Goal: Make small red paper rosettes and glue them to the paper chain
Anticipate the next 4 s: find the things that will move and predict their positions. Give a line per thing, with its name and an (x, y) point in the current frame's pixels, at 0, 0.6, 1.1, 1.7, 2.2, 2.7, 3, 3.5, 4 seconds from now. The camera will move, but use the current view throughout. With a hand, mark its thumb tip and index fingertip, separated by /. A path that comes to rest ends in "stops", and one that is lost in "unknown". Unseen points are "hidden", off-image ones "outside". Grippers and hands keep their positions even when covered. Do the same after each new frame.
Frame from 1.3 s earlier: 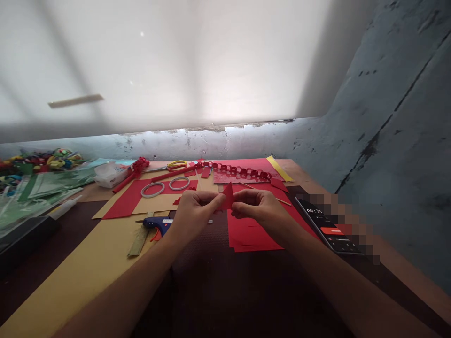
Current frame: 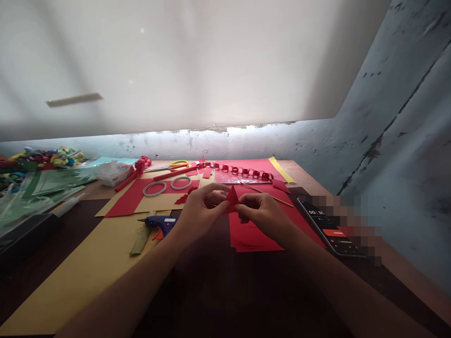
small folded red paper piece: (232, 197) (231, 200) (233, 205) stops
right hand: (234, 206)/(239, 215) (235, 200)/(236, 207) stops

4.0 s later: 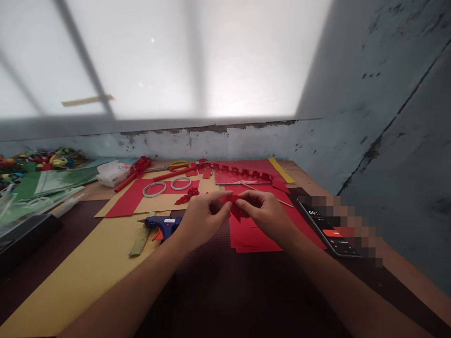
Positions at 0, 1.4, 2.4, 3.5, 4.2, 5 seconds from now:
small folded red paper piece: (235, 207) (236, 204) (235, 201) (234, 198) stops
left hand: (232, 203)/(235, 197) (234, 199)/(235, 196) (233, 197)/(235, 200) (235, 200)/(235, 198) (229, 191)/(234, 196) (232, 196)/(235, 203)
right hand: (235, 199)/(234, 207) (234, 200)/(234, 196) (235, 203)/(234, 193) (237, 195)/(236, 192) (235, 200)/(234, 197) (233, 203)/(232, 199)

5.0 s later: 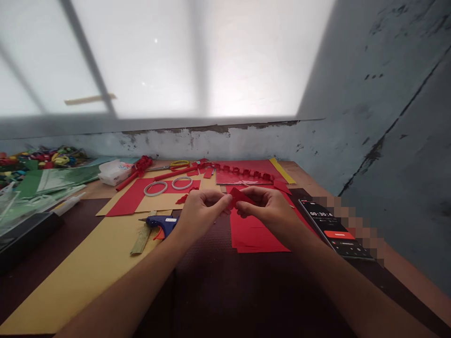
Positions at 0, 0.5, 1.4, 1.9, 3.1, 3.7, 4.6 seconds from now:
right hand: (235, 202)/(234, 199) (236, 202)/(234, 197) (235, 204)/(234, 196) (236, 202)/(233, 197) (234, 205)/(238, 216) (239, 197)/(239, 208) (236, 201)/(236, 207)

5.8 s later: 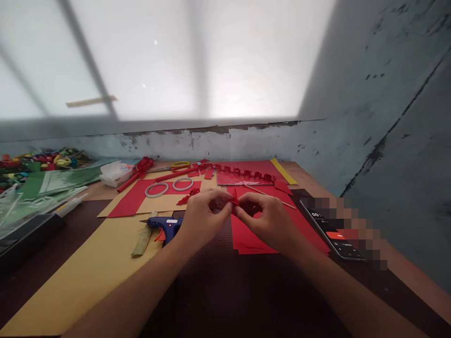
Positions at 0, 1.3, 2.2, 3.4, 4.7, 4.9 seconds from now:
small folded red paper piece: (234, 199) (238, 205) (232, 198) (237, 204) (239, 212) (240, 208)
left hand: (231, 203)/(235, 200) (233, 199)/(236, 202) (234, 196)/(234, 205) (234, 199)/(238, 205) (239, 203)/(240, 212) (238, 204)/(237, 215)
right hand: (236, 207)/(237, 212) (236, 201)/(243, 218) (233, 208)/(234, 219) (238, 202)/(239, 215) (238, 202)/(242, 217) (241, 198)/(243, 212)

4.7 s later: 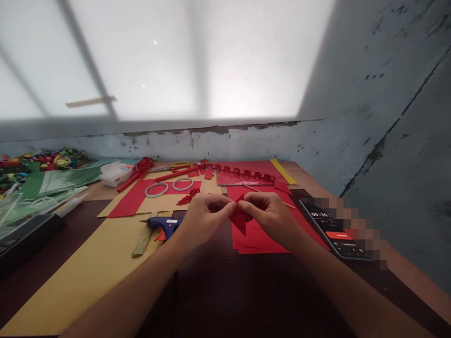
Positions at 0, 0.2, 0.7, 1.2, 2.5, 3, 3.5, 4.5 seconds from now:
small folded red paper piece: (239, 212) (240, 208) (239, 208) (235, 199) (238, 196) (239, 196) (239, 197) (232, 193)
left hand: (238, 203)/(239, 211) (238, 204)/(237, 214) (240, 206)/(237, 215) (236, 199)/(236, 207) (233, 196)/(233, 198) (235, 199)/(233, 196) (236, 203)/(235, 199) (233, 195)/(228, 188)
right hand: (237, 202)/(242, 216) (241, 198)/(243, 212) (240, 195)/(239, 205) (236, 201)/(236, 209) (237, 197)/(237, 206) (236, 200)/(238, 206) (237, 200)/(238, 206) (236, 202)/(234, 192)

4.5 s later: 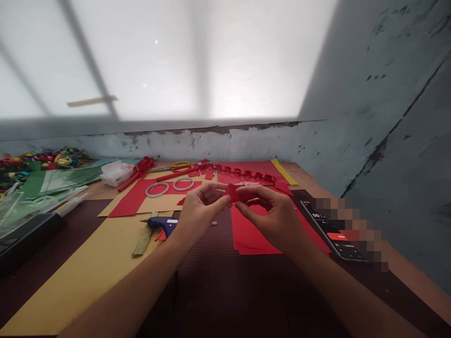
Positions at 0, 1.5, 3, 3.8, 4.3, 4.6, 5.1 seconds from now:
small folded red paper piece: (233, 193) (233, 196) (236, 203) (237, 199) (237, 196) stops
left hand: (234, 196)/(230, 188) (243, 202)/(241, 201) (238, 198)/(242, 204) (240, 206)/(245, 200) (238, 202)/(240, 199) stops
right hand: (238, 203)/(235, 193) (241, 196)/(238, 197) (241, 200)/(240, 195) (243, 195)/(241, 195) (241, 199)/(240, 198) stops

